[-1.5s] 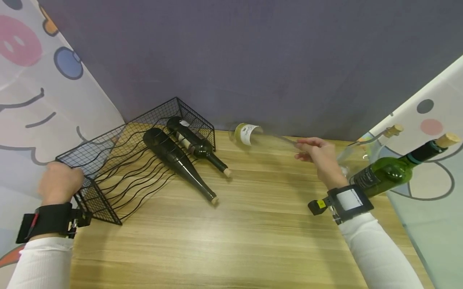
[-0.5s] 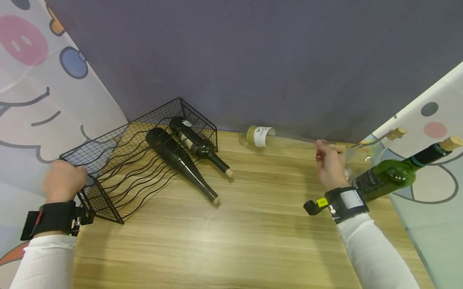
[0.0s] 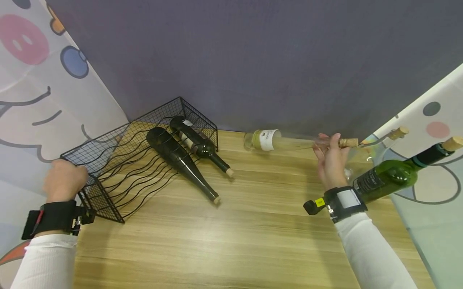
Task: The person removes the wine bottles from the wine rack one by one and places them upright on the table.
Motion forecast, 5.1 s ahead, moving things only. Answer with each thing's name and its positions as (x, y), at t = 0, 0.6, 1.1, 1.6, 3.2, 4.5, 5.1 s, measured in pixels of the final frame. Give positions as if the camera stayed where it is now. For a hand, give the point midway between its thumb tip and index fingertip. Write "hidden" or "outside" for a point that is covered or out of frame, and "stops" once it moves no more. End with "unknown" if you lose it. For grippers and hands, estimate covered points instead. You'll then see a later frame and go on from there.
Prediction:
clear wine bottle with white label: (289, 142) (286, 140) (282, 143) (279, 145) (284, 141) (285, 144) (295, 148)
right hand: (343, 132) (323, 125) (302, 134) (287, 139) (300, 101) (296, 108) (309, 114)

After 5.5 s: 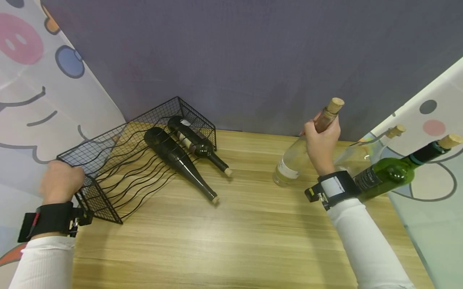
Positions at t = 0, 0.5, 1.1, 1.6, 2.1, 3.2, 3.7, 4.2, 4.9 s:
clear wine bottle with white label: (300, 152) (307, 156) (315, 162) (326, 170) (337, 176) (364, 189) hidden hidden (386, 195)
right hand: (317, 118) (327, 123) (337, 129) (352, 137) (366, 143) (402, 162) unknown

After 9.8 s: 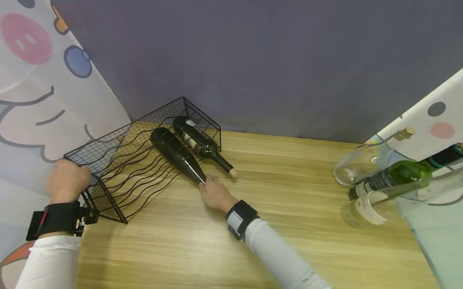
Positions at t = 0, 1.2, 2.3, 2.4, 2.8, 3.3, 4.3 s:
tall tapered dark green wine bottle: (182, 159) (186, 161) (188, 163) (189, 164) (192, 165) (195, 167) (205, 171)
right hand: (201, 182) (205, 185) (208, 192) (209, 193) (215, 195) (219, 196) (237, 195)

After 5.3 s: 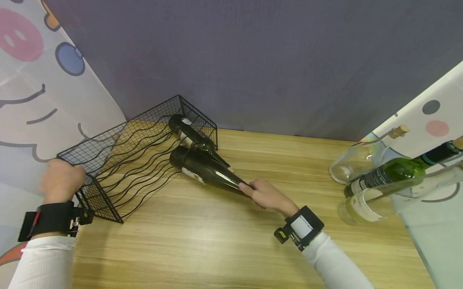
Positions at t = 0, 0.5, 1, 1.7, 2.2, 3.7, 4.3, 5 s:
tall tapered dark green wine bottle: (210, 171) (215, 174) (220, 176) (225, 179) (225, 175) (243, 138) (254, 135) (256, 144)
right hand: (245, 197) (252, 197) (260, 198) (272, 198) (274, 195) (281, 173) (280, 172) (278, 179)

